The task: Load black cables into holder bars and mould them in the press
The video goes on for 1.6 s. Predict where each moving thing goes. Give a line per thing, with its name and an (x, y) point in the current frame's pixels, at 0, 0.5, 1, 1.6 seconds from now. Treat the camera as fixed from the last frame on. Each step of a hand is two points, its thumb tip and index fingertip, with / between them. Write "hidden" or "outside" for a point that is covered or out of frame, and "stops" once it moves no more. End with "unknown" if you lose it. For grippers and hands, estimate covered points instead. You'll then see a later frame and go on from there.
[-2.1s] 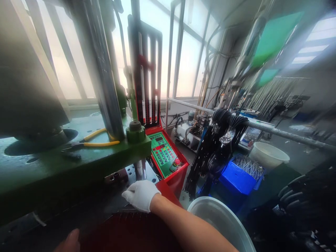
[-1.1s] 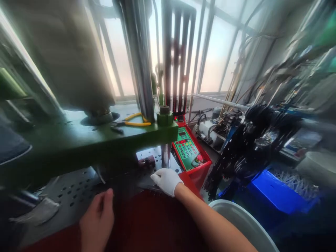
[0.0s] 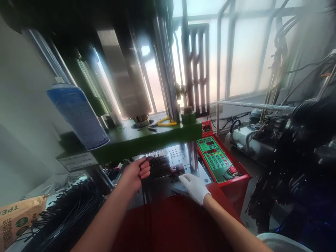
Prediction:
steel cable holder bar: (152, 155) (164, 182) (172, 185) (168, 186)
bunch of black cables: (146, 196) (145, 230) (189, 236) (178, 235)
left hand: (147, 158)/(151, 159) (164, 185)/(169, 192) outside (152, 180)/(157, 188)
right hand: (181, 176)/(181, 181) (188, 170)/(176, 181) (192, 173)/(186, 177) (189, 177)/(181, 178)

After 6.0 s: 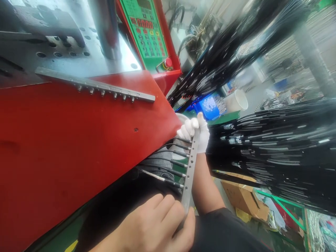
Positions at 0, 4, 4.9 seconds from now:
steel cable holder bar: (191, 167) (142, 50) (198, 43)
bunch of black cables: (159, 162) (170, 183) (170, 183)
right hand: (201, 114)/(196, 129) (146, 74)/(160, 107) (198, 45)/(196, 86)

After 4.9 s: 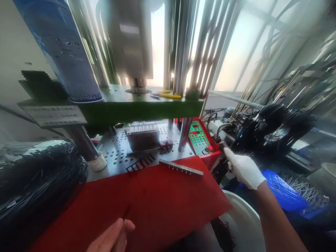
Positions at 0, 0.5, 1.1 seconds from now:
steel cable holder bar: (226, 149) (169, 153) (165, 155)
right hand: (226, 151)/(232, 168) (171, 159)/(177, 158) (164, 157)/(168, 157)

